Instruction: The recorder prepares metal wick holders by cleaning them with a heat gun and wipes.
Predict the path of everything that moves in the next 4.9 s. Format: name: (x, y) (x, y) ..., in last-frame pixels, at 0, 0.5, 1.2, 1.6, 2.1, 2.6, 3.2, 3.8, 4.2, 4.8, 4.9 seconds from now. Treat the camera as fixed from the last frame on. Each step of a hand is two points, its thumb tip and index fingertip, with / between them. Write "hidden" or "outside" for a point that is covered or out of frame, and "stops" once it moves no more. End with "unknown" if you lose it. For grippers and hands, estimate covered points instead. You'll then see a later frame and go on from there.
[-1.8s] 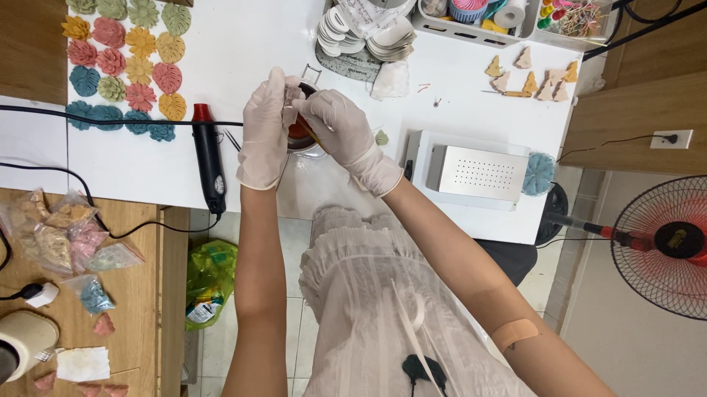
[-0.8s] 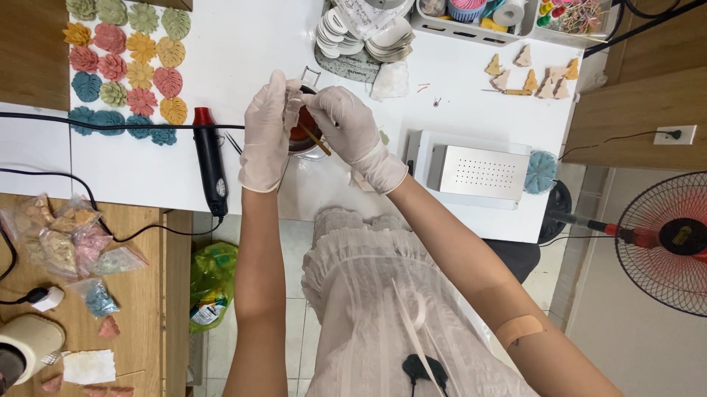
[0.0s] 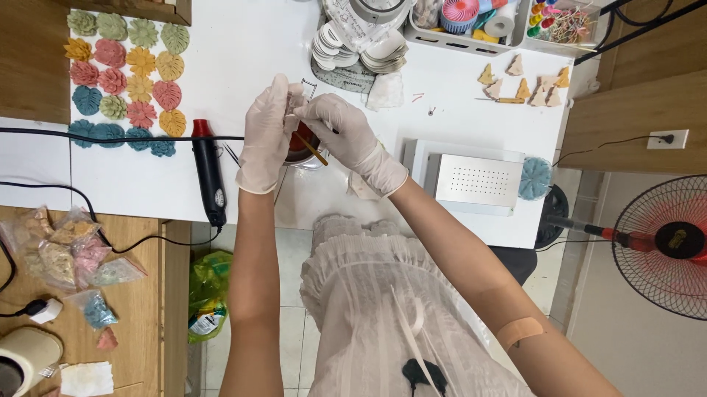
small shiny wick holder: (293, 110) (278, 105) (273, 117) (282, 121) (293, 102) (319, 98) (307, 137) (278, 124) (280, 121) (273, 121) (272, 122)
small folded white wipe: (294, 115) (297, 115) (295, 140) (303, 132) (312, 125) (322, 131) (338, 148) (309, 124) (279, 103) (269, 102) (269, 104)
left hand: (279, 79)/(297, 90) (258, 77)/(278, 87) (240, 95)/(256, 89) (254, 98)/(275, 91) (277, 80)/(291, 81) (306, 81)/(314, 89) (285, 124)/(302, 120) (262, 102)/(285, 108) (268, 103)/(281, 104) (265, 99)/(277, 101) (268, 99)/(280, 107)
right hand: (305, 123)/(303, 115) (309, 125)/(308, 115) (311, 143)/(306, 139) (312, 131)/(314, 131) (320, 125)/(330, 130) (330, 132)/(337, 137) (344, 153)/(349, 152) (314, 126)/(316, 123) (289, 117)/(291, 104) (280, 117)/(276, 106) (282, 114)/(279, 105)

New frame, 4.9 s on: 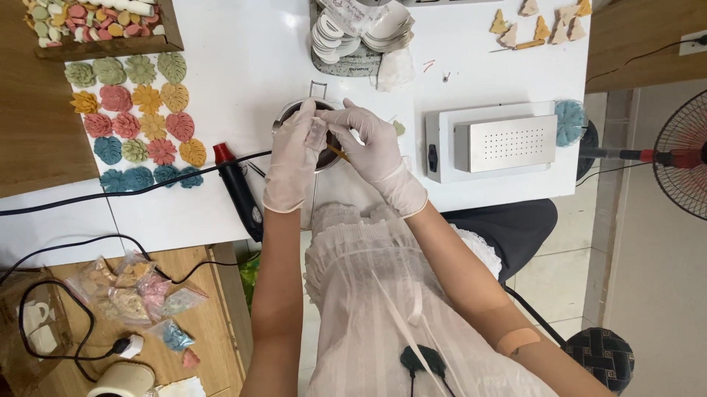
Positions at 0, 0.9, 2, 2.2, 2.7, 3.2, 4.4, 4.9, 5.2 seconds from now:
small folded white wipe: (318, 118) (323, 130) (334, 134) (336, 120) (321, 114) (316, 118) (309, 130) (314, 125) (311, 122)
left hand: (309, 110)/(321, 114) (295, 114)/(309, 109) (290, 107)/(304, 107) (289, 108)/(309, 102) (303, 106)/(320, 113) (299, 110)/(309, 111) (293, 110)/(308, 120) stops
right hand: (332, 124)/(328, 117) (335, 135)/(331, 132) (345, 143)/(341, 135) (348, 130)/(345, 118) (332, 122)/(327, 110) (328, 125)/(324, 118) (320, 136)/(319, 131) (322, 131)/(324, 128) (324, 128)/(324, 124)

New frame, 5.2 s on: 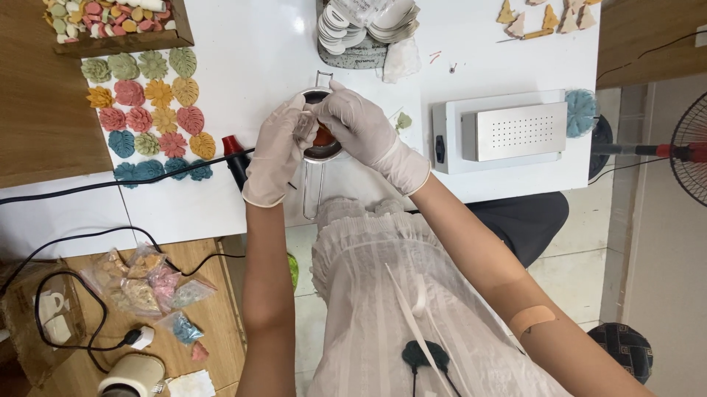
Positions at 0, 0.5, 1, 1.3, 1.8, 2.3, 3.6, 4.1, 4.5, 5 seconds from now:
small folded white wipe: (313, 111) (312, 108) (318, 111) (318, 116) (316, 126) (318, 112) (319, 107) (316, 113) (318, 113) (314, 118)
left hand: (299, 103)/(310, 109) (296, 103)/(308, 106) (301, 106)/(314, 114) (299, 108)/(308, 116) (294, 109)/(303, 121) (291, 109)/(314, 97) (302, 112)/(308, 111) (308, 115)/(309, 113) (312, 114)/(311, 110) (304, 99)/(309, 106)

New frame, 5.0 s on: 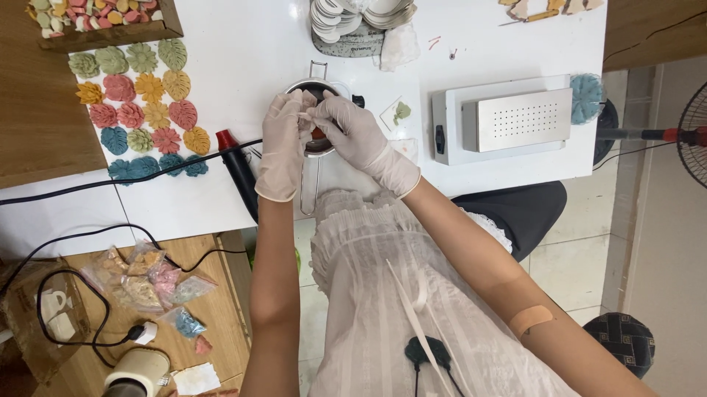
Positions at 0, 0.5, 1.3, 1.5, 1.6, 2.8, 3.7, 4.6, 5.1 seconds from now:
small shiny wick holder: (306, 118) (306, 114) (297, 125) (292, 124) (292, 125) (302, 121) (316, 128) (316, 134) (310, 134)
small folded white wipe: (308, 114) (308, 118) (313, 117) (306, 123) (307, 123) (327, 115) (318, 121) stops
left hand: (298, 93)/(303, 100) (295, 86)/(303, 95) (280, 115)/(289, 106) (274, 117)/(281, 106) (275, 118)/(282, 107) (282, 112)/(294, 105) (305, 114)/(318, 108) (307, 120)/(317, 123) (300, 124)/(308, 122)
right hand: (317, 117)/(320, 115) (321, 124)/(316, 118) (324, 127)/(317, 112) (327, 132)/(312, 118) (328, 132)/(313, 119) (341, 120)/(332, 98) (327, 129)/(327, 123) (324, 126)/(324, 122) (331, 117)/(331, 118)

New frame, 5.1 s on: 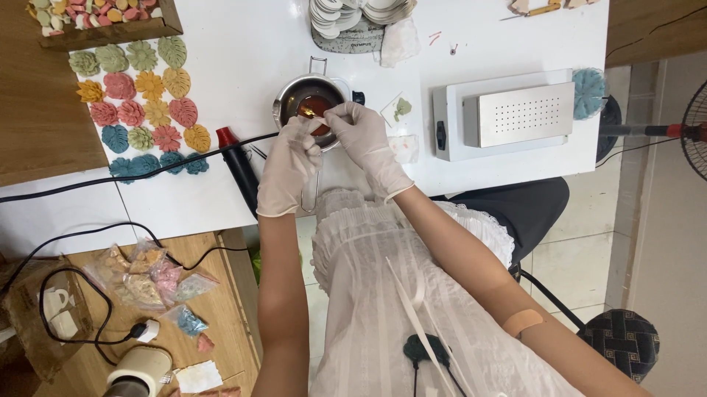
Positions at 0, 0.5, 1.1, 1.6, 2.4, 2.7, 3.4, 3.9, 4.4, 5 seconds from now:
small shiny wick holder: (308, 131) (307, 127) (310, 129) (308, 120) (307, 117) (310, 116) (308, 108) (308, 102) stops
small folded white wipe: (319, 121) (321, 118) (333, 107) (338, 112) (315, 113) (318, 113) (314, 112) (318, 95) stops
left hand: (299, 121)/(307, 119) (302, 123)/(315, 116) (296, 120)/(317, 119) (284, 111)/(307, 96) (288, 85)/(320, 109) (294, 83)/(316, 112) (298, 79)/(312, 107) (293, 85)/(301, 87) (304, 98)/(306, 94) (300, 98)/(303, 90)
right hand: (330, 114)/(329, 115) (332, 114)/(333, 115) (334, 112)/(338, 100) (345, 116)/(342, 106) (326, 119)/(322, 114) (327, 123)/(318, 115) (322, 123)/(317, 115) (325, 102)/(328, 91) (328, 108)/(323, 96) (325, 105)/(332, 100)

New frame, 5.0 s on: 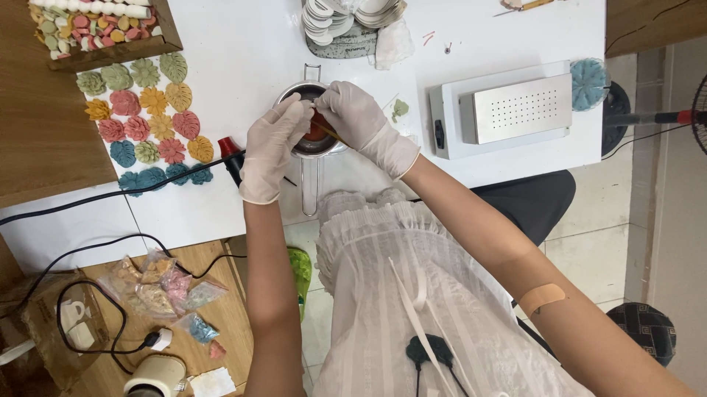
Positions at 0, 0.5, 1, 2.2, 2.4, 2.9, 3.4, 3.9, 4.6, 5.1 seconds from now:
small folded white wipe: (312, 105) (312, 117) (310, 111) (311, 113) (309, 114) (318, 117) (317, 122) (313, 102) (315, 106) (313, 110)
left hand: (295, 106)/(299, 98) (291, 107)/(298, 98) (289, 109)/(297, 97) (290, 110)/(296, 97) (287, 107)/(297, 94) (301, 101)/(308, 92) (302, 102)/(313, 95) (299, 113)/(304, 84) (289, 100)/(296, 88) (292, 108)/(294, 95)
right hand: (320, 111)/(325, 106) (319, 119)/(322, 115) (318, 117)/(319, 110) (313, 123)/(317, 119) (316, 120)/(318, 113) (319, 125)/(323, 121) (317, 123)/(320, 123) (318, 106)/(322, 99) (321, 112)/(326, 111) (314, 117)/(325, 117)

